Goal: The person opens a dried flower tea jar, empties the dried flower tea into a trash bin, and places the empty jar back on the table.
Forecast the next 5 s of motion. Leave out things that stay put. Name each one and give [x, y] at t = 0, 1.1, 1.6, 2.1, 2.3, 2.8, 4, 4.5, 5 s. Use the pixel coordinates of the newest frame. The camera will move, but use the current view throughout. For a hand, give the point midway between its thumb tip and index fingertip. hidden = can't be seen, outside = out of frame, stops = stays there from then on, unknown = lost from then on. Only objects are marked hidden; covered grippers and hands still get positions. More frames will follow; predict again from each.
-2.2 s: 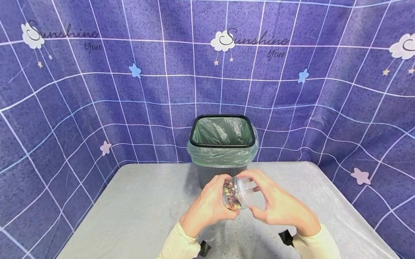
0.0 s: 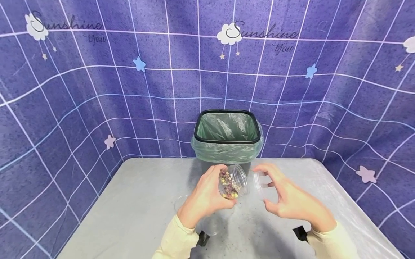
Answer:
clear plastic tea jar: [233, 182] [228, 179] [229, 180] [230, 180] [230, 180] [229, 180] [226, 178] stops
translucent round jar lid: [261, 186] [271, 219] [269, 228] [269, 228] [269, 229] [269, 230] [272, 232] stops
dried flower tea: [227, 186] [223, 182] [224, 183] [225, 183] [225, 184] [224, 184] [221, 183] stops
left hand: [227, 184] [223, 181] [223, 181] [224, 182] [224, 182] [223, 182] [220, 180] [219, 179] [217, 178]
right hand: [256, 186] [263, 217] [262, 226] [262, 229] [262, 230] [262, 230] [260, 174] [245, 146] [236, 142]

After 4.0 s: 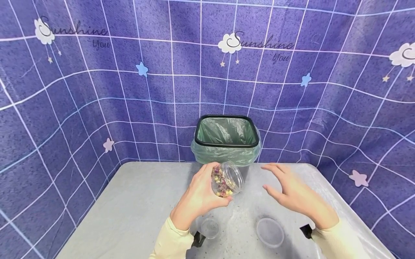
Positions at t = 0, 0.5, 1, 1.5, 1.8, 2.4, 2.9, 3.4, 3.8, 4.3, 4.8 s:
clear plastic tea jar: [226, 180] [225, 179] [224, 178] [222, 177] [219, 176] [211, 172] [205, 163] [202, 151] [199, 136] [200, 122] [204, 116]
dried flower tea: [222, 184] [221, 184] [219, 183] [217, 182] [215, 180] [208, 177] [202, 167] [200, 156] [196, 141] [197, 126] [202, 121]
left hand: [221, 182] [220, 180] [218, 179] [217, 179] [215, 177] [207, 174] [201, 166] [197, 153] [194, 139] [195, 125] [199, 119]
right hand: [259, 176] [245, 149] [236, 145] stops

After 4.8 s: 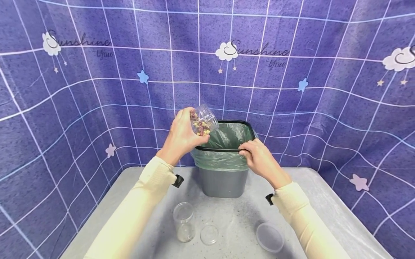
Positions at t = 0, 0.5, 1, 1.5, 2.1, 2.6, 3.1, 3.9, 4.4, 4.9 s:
clear plastic tea jar: [202, 121] [204, 121] [203, 119] [203, 120] [204, 123] [205, 123] [206, 122] [210, 124] [212, 125] [214, 126]
dried flower tea: [200, 126] [201, 127] [201, 124] [201, 126] [202, 129] [202, 129] [203, 129] [206, 131] stops

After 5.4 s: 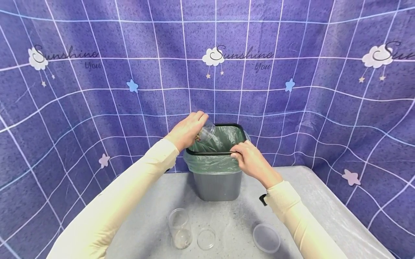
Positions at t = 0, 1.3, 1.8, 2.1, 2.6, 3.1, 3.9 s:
left hand: [195, 127] [197, 124] [205, 126] [206, 127] [206, 127] [202, 123] [195, 119]

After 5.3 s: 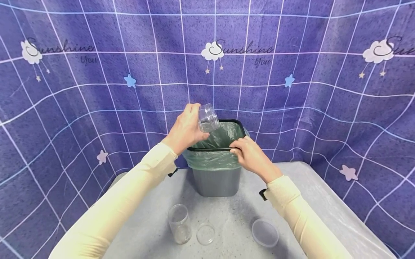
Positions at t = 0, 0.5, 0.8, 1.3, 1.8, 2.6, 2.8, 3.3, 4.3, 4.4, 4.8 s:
clear plastic tea jar: [207, 119] [204, 119] [203, 121] [200, 125] [202, 130] [203, 134] [202, 136] [203, 145] [208, 166] [210, 168] [214, 178]
left hand: [200, 122] [197, 122] [197, 125] [194, 129] [197, 133] [198, 139] [198, 140] [199, 151] [205, 169] [206, 170] [211, 178]
right hand: [226, 150] [225, 150] [225, 151] [225, 150] [228, 148] [235, 146] [238, 147] [246, 153] [251, 168] [251, 169] [255, 173]

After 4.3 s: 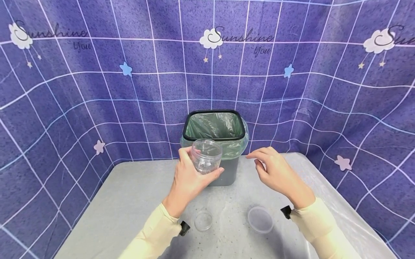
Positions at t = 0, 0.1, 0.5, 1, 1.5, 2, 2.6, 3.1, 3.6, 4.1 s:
clear plastic tea jar: [206, 157] [208, 159] [212, 169] [216, 180] [220, 190] [225, 195] [230, 201] [232, 206] [234, 209] [235, 212]
left hand: [203, 160] [204, 161] [209, 169] [212, 179] [217, 191] [222, 197] [226, 202] [228, 208] [230, 211] [231, 215]
right hand: [248, 159] [249, 160] [252, 164] [253, 172] [254, 179] [255, 184] [258, 189] [260, 191] stops

